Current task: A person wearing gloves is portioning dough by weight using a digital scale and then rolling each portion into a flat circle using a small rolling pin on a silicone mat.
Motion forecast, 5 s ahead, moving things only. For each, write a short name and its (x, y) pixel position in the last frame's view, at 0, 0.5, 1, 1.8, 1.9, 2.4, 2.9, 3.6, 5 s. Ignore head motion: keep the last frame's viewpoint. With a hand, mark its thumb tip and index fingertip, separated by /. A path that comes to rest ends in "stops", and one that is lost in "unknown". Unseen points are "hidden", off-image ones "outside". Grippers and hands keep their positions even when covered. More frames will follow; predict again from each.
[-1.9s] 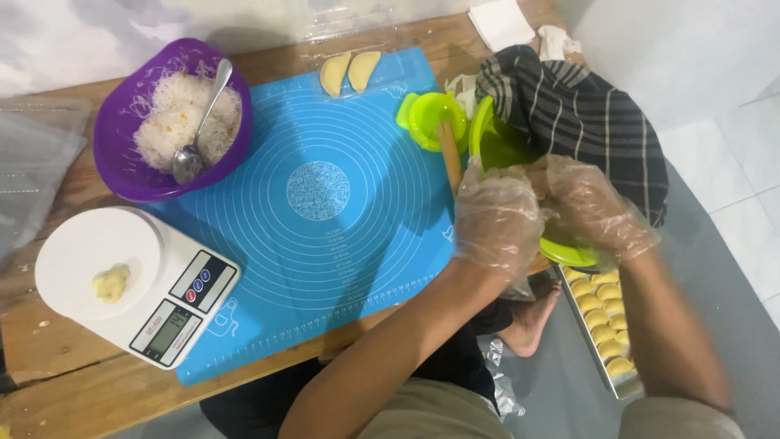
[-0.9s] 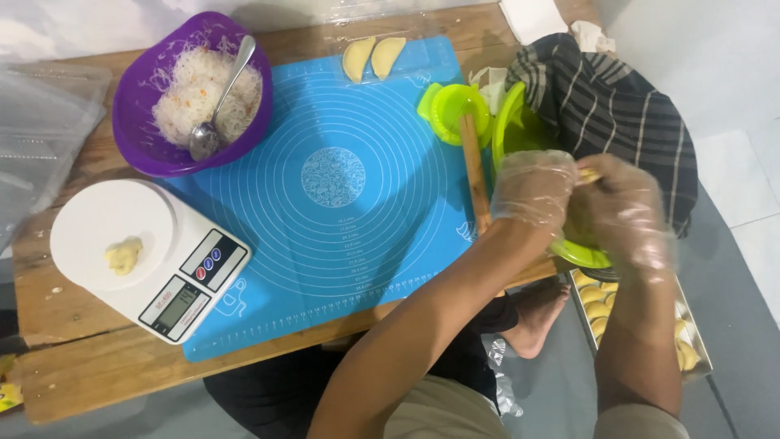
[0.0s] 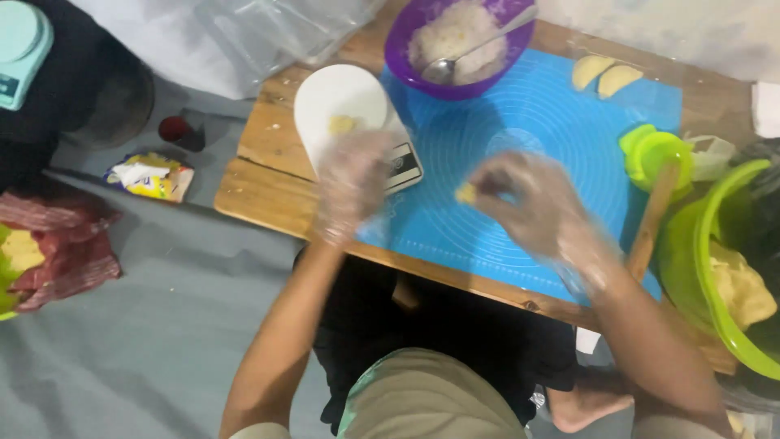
small lump of yellow dough: (342, 124) (342, 124) (342, 124) (342, 124) (342, 124) (342, 124) (342, 124) (342, 124) (545, 113)
small pinch of yellow dough: (466, 193) (359, 109) (358, 102) (358, 102) (358, 102) (358, 102) (358, 102) (357, 104) hidden
left hand: (370, 141)/(363, 142) (283, 119)/(285, 107) (274, 115)/(285, 108) (275, 117)/(284, 108) (273, 117)/(284, 110) (276, 119)/(281, 109) (275, 116)/(283, 108) (277, 118)/(281, 109) (554, 96)/(563, 78)
right hand: (471, 200)/(472, 180) (372, 104)/(370, 98) (411, 58)/(409, 54) (448, 84)/(450, 73) (438, 79)/(433, 76) (429, 189)/(391, 180) (411, 179)/(398, 186) (342, 145)/(363, 99) (544, 106)/(548, 95)

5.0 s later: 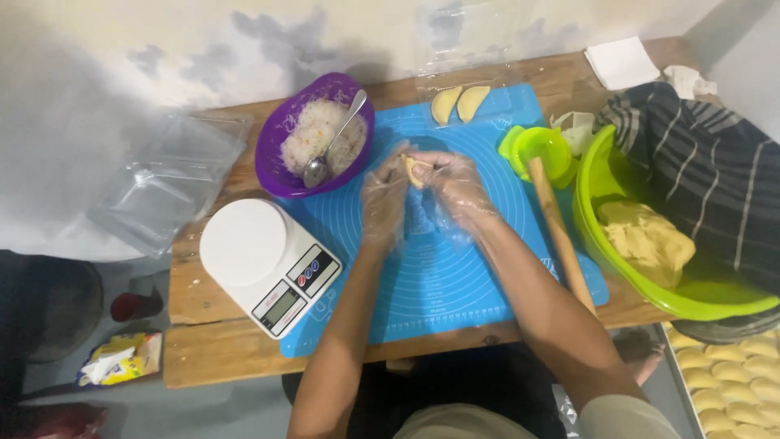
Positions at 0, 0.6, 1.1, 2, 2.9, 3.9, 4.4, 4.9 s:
small lump of yellow dough: (416, 171) (401, 163) (409, 168) (401, 168) (401, 162) (424, 183) (412, 173) (414, 176)
left hand: (406, 164)/(408, 144) (394, 168)/(388, 153) (419, 181)/(406, 159) (408, 176)/(398, 148) (405, 176)/(399, 155) (427, 203)/(422, 195) (417, 191)/(410, 170) (422, 181)/(406, 159)
right hand: (410, 168)/(410, 155) (398, 180)/(400, 148) (414, 163)/(410, 155) (408, 169)/(403, 157) (403, 169)/(398, 152) (418, 163)/(424, 148) (402, 178)/(404, 155) (419, 165)/(407, 160)

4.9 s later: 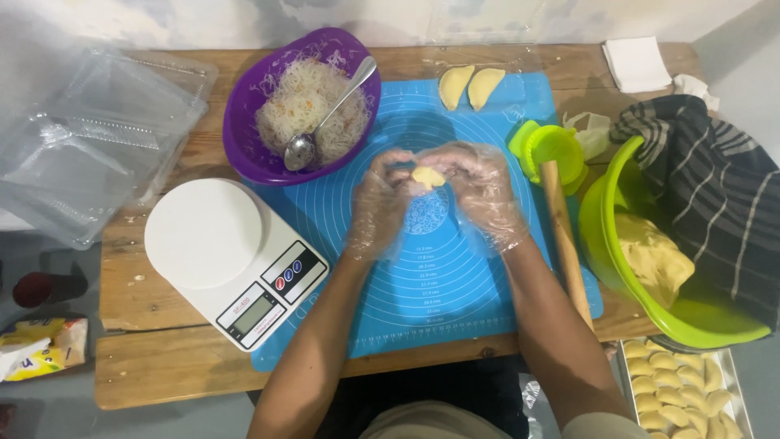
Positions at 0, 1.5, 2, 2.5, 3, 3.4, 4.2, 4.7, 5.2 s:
small lump of yellow dough: (428, 177) (419, 175) (424, 180) (414, 176) (418, 162) (420, 174) (417, 162) (418, 176) (408, 169)
left hand: (435, 183)/(416, 153) (430, 190)/(417, 150) (427, 188)/(416, 148) (422, 189)/(411, 147) (414, 178)/(412, 147) (416, 187)/(411, 161) (423, 186)/(406, 137) stops
right hand: (433, 164)/(422, 157) (426, 152)/(418, 159) (427, 163)/(424, 155) (422, 164)/(419, 163) (417, 168)/(425, 142) (427, 157)/(424, 150) (414, 172)/(420, 155) (422, 157)/(426, 156) (410, 170)/(417, 164)

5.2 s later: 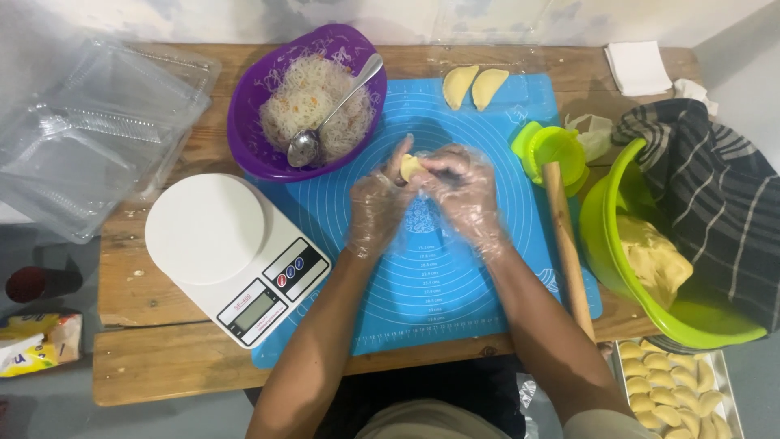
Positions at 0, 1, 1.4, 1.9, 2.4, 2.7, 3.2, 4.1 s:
left hand: (428, 187)/(411, 137) (429, 189)/(411, 145) (433, 196)/(412, 146) (431, 187)/(413, 153) (431, 183)/(414, 142) (429, 185)/(417, 141) (428, 182)/(408, 139) (425, 184)/(415, 143)

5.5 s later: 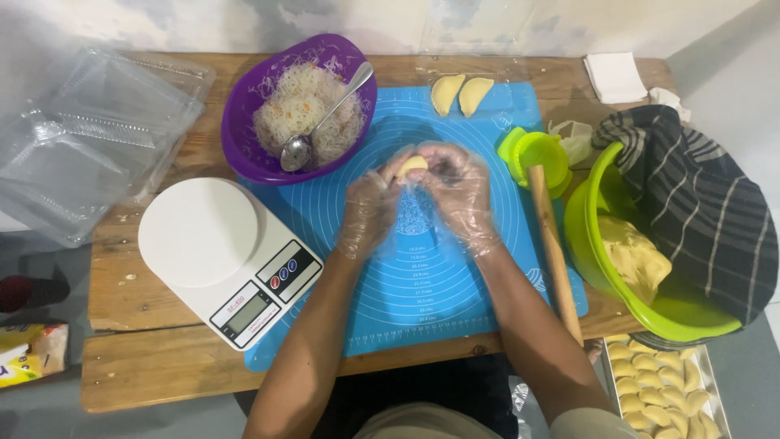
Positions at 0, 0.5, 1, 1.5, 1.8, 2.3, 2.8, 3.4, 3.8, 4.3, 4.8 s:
small lump of yellow dough: (412, 165) (403, 165) (401, 167) (417, 167) (400, 168) (410, 178) (407, 174) (412, 177) (409, 174) (411, 180) (396, 183)
left hand: (410, 179)/(411, 165) (404, 179)/(399, 154) (391, 166)/(397, 147) (408, 184)/(399, 165) (397, 184)/(386, 164) (409, 185)/(408, 160) (406, 175)/(397, 148) (407, 180)/(405, 172) (404, 180)/(398, 172) (412, 195)/(404, 180) (395, 179)/(399, 159)
right hand: (402, 173)/(413, 150) (411, 162)/(419, 151) (402, 185)/(409, 174) (405, 176)/(415, 154) (399, 188)/(404, 166) (400, 189)/(404, 160) (411, 181)/(401, 161) (397, 186)/(404, 155) (388, 182)/(391, 159) (382, 195)/(397, 167) (406, 188)/(399, 166)

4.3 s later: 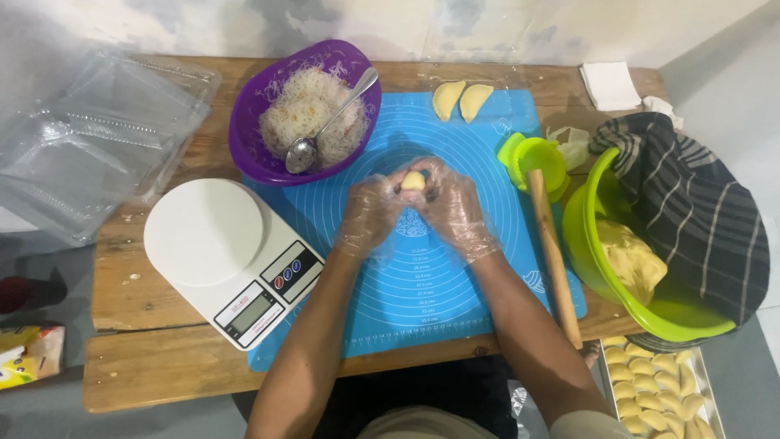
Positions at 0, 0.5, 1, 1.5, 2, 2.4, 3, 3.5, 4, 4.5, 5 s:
small lump of yellow dough: (413, 182) (399, 184) (413, 177) (396, 169) (406, 174) (411, 179) (415, 174) (409, 167) (406, 173) (410, 174) (432, 202)
left hand: (414, 197)/(406, 182) (397, 181)/(401, 162) (414, 188)/(407, 161) (409, 185)/(405, 150) (401, 179)/(394, 157) (426, 188)/(412, 167) (408, 171)/(393, 163) (424, 178)/(407, 156) (400, 168)/(392, 153) (409, 186)/(392, 151) (422, 211)/(417, 182)
right hand: (385, 196)/(400, 168) (409, 189)/(403, 167) (409, 186)/(414, 174) (399, 194)/(398, 166) (395, 186)/(410, 155) (391, 189)/(407, 163) (404, 179)/(412, 165) (408, 163)/(408, 157) (412, 173)/(411, 159) (398, 185)/(410, 160) (440, 211)/(441, 177)

